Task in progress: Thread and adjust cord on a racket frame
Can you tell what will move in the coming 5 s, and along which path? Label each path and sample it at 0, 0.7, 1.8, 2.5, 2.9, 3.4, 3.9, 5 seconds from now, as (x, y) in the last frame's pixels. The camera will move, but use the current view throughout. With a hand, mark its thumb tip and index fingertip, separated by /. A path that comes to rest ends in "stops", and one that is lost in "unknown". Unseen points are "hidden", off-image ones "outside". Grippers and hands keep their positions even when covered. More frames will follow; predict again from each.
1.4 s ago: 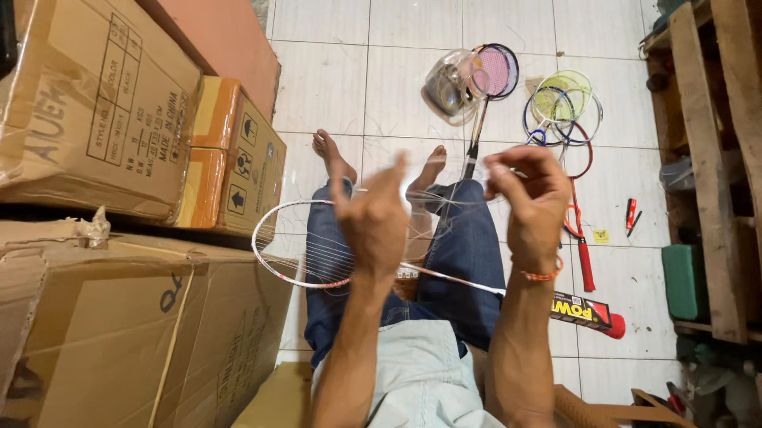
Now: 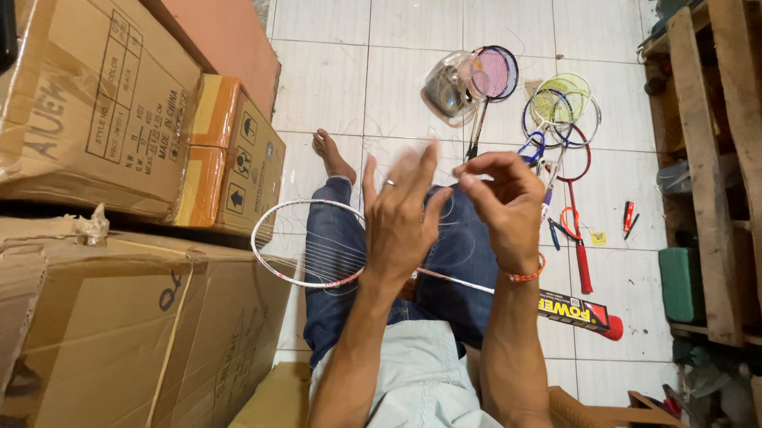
white and pink badminton racket: (399, 266) (399, 266) (396, 274) (399, 272) (401, 273) (395, 272) (388, 268) (393, 219)
thin white racket string: (455, 196) (463, 181) (432, 240) (399, 256) (401, 260) (407, 251) (413, 244) (422, 228)
left hand: (444, 186)/(432, 144) (382, 171)/(395, 168) (417, 251)/(428, 257) (404, 252)/(419, 267) (408, 253)/(422, 269) (394, 248)/(406, 262) (403, 231)/(406, 232) (385, 216)/(398, 212)
right hand: (475, 174)/(484, 164) (521, 171)/(527, 163) (446, 239)/(449, 231) (478, 233)/(481, 214) (497, 235)/(492, 210) (424, 252)/(412, 241) (426, 250)/(417, 247) (443, 229)/(437, 228)

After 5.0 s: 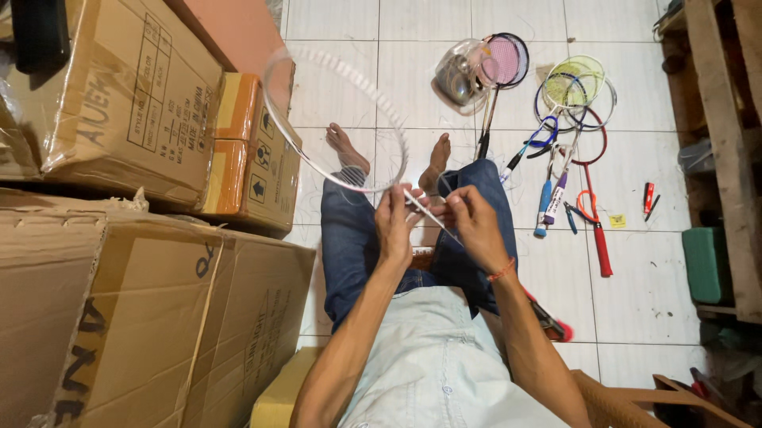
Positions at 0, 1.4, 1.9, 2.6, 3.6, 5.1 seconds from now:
white and pink badminton racket: (402, 190) (480, 193) (521, 184) (456, 207) (422, 243) (447, 223)
thin white racket string: (431, 200) (421, 225) (353, 259) (487, 208) (554, 82) (418, 231)
left hand: (396, 189)/(408, 188) (346, 180)/(357, 183) (249, 161)/(259, 167) (436, 213)/(440, 210) (399, 306)/(415, 295) (444, 235)/(443, 271)
right hand: (451, 199)/(445, 199) (564, 190)/(551, 186) (608, 185)/(600, 182) (526, 196)/(514, 196) (569, 70)/(571, 63) (459, 211)/(455, 205)

